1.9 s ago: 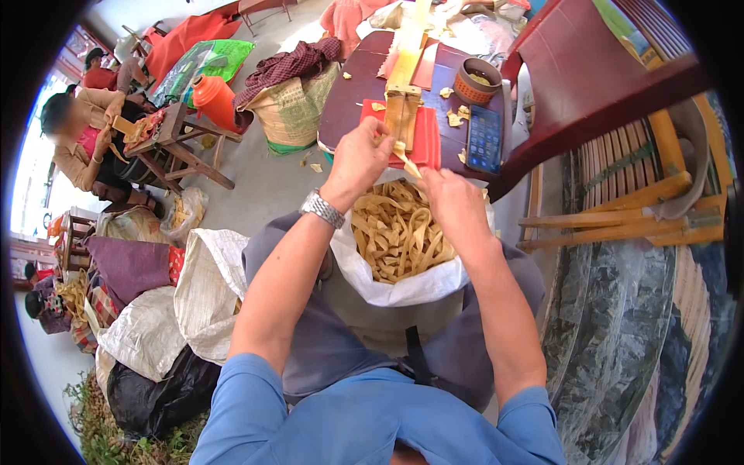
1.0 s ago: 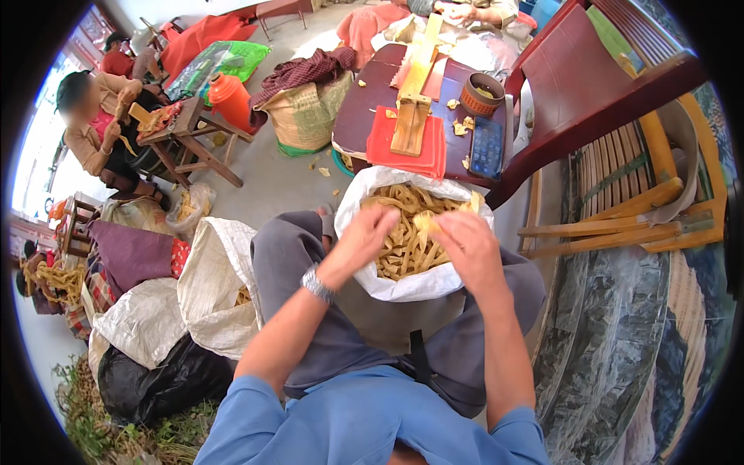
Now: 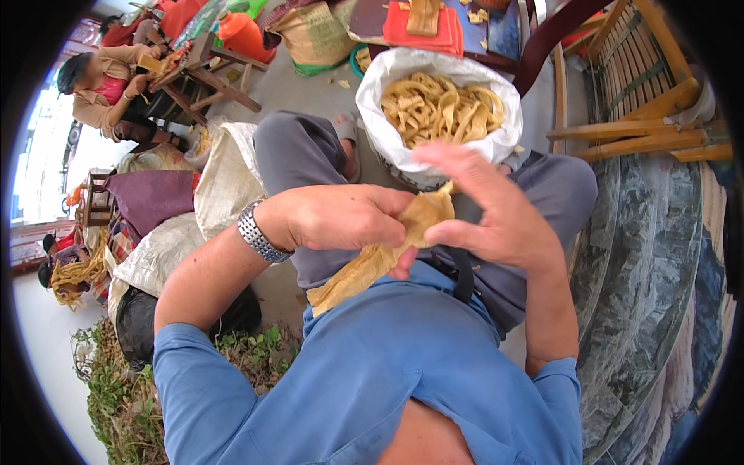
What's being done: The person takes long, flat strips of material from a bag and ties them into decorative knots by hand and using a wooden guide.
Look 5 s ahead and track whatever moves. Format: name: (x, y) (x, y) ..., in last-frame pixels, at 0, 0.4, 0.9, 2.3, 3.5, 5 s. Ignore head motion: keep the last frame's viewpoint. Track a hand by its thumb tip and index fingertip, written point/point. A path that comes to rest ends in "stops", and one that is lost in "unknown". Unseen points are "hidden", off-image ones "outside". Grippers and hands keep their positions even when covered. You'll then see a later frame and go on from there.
long flat yellow strip: (389, 246) (386, 219) (389, 244) (418, 173) (415, 197) (417, 233)
left hand: (404, 243)/(419, 254) (365, 230)/(368, 239) (368, 245)/(366, 263) (372, 151)/(393, 160) (404, 206)/(419, 192) (378, 234)/(396, 260)
right hand: (427, 237)/(418, 157) (417, 221)/(405, 212) (415, 263)/(420, 236) (458, 186)/(467, 218) (422, 200)/(411, 198) (443, 235)/(444, 221)

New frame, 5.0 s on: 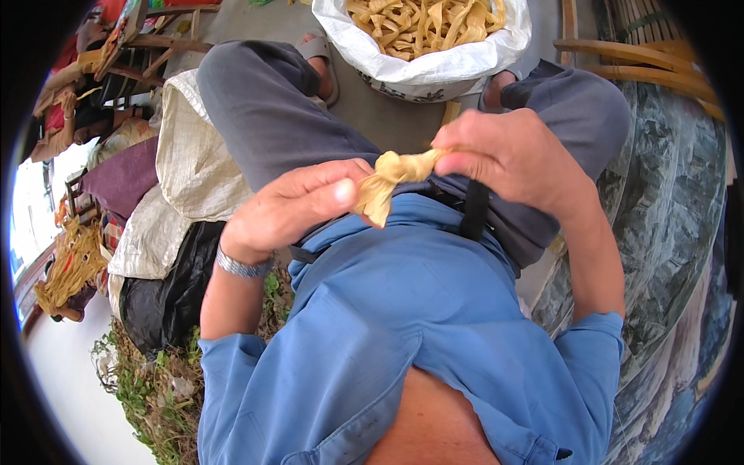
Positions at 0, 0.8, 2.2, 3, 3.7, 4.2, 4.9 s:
long flat yellow strip: (407, 169) (404, 174) (517, 16) (395, 118) (428, 116) (433, 167) (418, 132)
left hand: (349, 182)/(382, 207) (384, 182)/(375, 220) (378, 105)/(395, 87) (399, 120)/(420, 105) (405, 150)/(419, 121) (356, 194)/(356, 176) (412, 151)/(410, 124)
right hand: (444, 167)/(443, 149) (454, 174)/(438, 163) (601, 68)/(501, 23) (422, 121)/(414, 127) (425, 115)/(430, 115) (465, 173)/(461, 168) (451, 139)/(457, 127)

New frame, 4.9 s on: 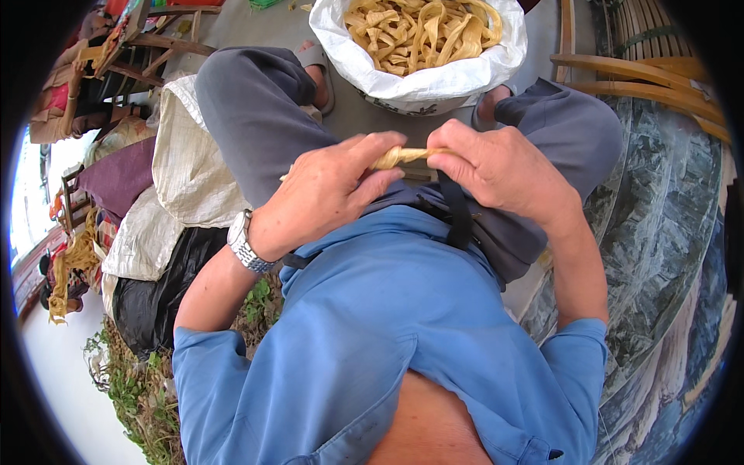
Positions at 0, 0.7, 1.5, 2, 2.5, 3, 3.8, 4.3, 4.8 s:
long flat yellow strip: (405, 156) (408, 165) (419, 209) (442, 123) outside outside outside outside outside
left hand: (398, 174)/(397, 148) (409, 191)/(377, 173) (415, 273)/(410, 249) (401, 133)/(404, 125) outside outside outside outside outside
right hand: (436, 164)/(442, 151) (435, 190)/(411, 135) (422, 242)/(444, 223) (462, 158)/(467, 127) outside outside outside outside outside

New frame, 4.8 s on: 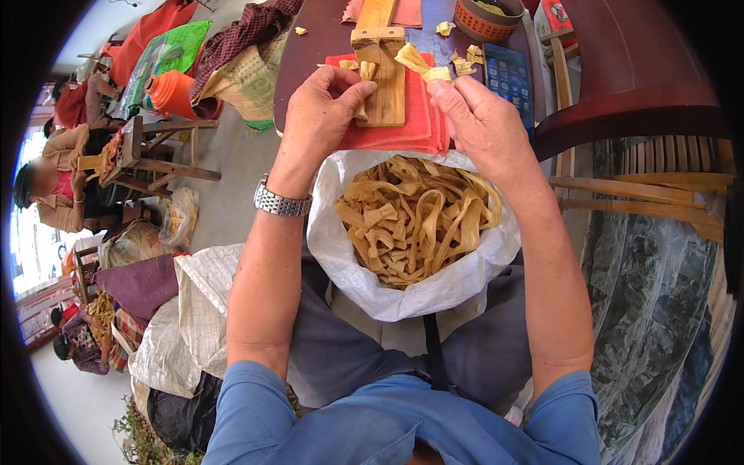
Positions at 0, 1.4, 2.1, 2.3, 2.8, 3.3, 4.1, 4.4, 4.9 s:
long flat yellow strip: (428, 70) (391, 73) (404, 96) (402, 109) (504, 106) (533, 205) (444, 156) (430, 161) (373, 219)
short knotted yellow piece: (366, 79) hidden (357, 90) (348, 91) (353, 91) (362, 87) (396, 127) (382, 134) (364, 159)
left hand: (372, 86)/(358, 88) (357, 65)/(354, 60) (348, 85)/(342, 82) (349, 89)/(343, 92) (352, 88)/(344, 81) (367, 87)/(344, 72) (401, 137)/(414, 122) (368, 114)/(400, 120) (351, 110)/(378, 128)
right hand: (433, 88)/(453, 114) (425, 90)/(417, 74) (431, 107)/(426, 104) (413, 119)/(421, 119) (480, 96)/(460, 131) (633, 185)/(580, 196) (431, 160)/(433, 153) (399, 177)/(413, 180) (377, 213)/(387, 201)

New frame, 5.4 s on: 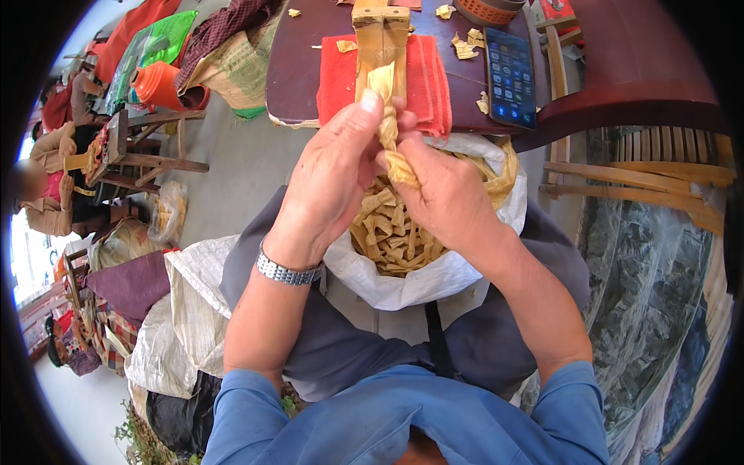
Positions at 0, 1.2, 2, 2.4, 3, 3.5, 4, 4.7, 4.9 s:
long flat yellow strip: (402, 170) (403, 78) (404, 71) (406, 72) (418, 65) (468, 37) (439, 65) (436, 226) (455, 274)
short knotted yellow piece: (386, 112) (359, 74) (357, 76) (360, 77) (366, 75) (343, 76) (358, 74) hidden hidden
left hand: (376, 102)/(405, 111) (358, 74)/(364, 77) (361, 73)/(365, 76) (373, 75)/(370, 76) (361, 75)/(357, 76) (348, 65)/(345, 62) (369, 62)/(350, 65) (360, 200)/(372, 199) (386, 299)/(415, 309)
right hand: (389, 177)/(401, 159) (399, 86)/(398, 67) (400, 77)/(401, 68) (396, 78)/(400, 73) (414, 64)/(422, 61) (454, 44)/(446, 54) (444, 77)/(445, 67) (445, 237)/(436, 221) (402, 358)/(388, 356)

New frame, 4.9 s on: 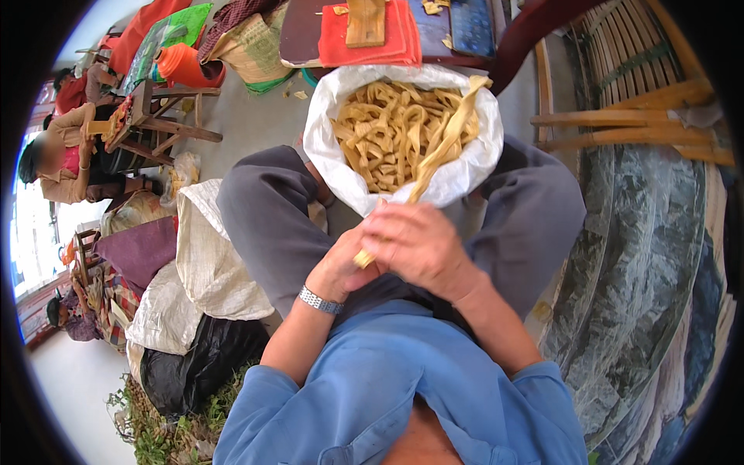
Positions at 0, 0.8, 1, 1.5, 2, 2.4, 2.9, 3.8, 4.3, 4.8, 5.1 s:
long flat yellow strip: (432, 165) (389, 313) (382, 312) (387, 287) (382, 274) (375, 286) (377, 276) (377, 291) (401, 320) (375, 338) (397, 348)
left hand: (373, 197)/(401, 210) (374, 316)/(367, 319) (374, 306)/(366, 315) (340, 288)/(354, 278) (381, 304)/(395, 282) (371, 290)/(386, 282) (375, 290)/(376, 272) (377, 289)/(384, 270) (375, 356)/(381, 350) (386, 332)/(409, 335) (393, 366)/(388, 370)
right hand: (387, 249)/(372, 239) (387, 320)/(403, 308) (391, 319)/(414, 310) (427, 290)/(430, 303) (391, 299)/(378, 273) (386, 290)/(381, 262) (391, 289)/(386, 281) (383, 313)/(392, 287) (418, 302)/(410, 294) (403, 330)/(395, 327) (413, 354)/(421, 347)

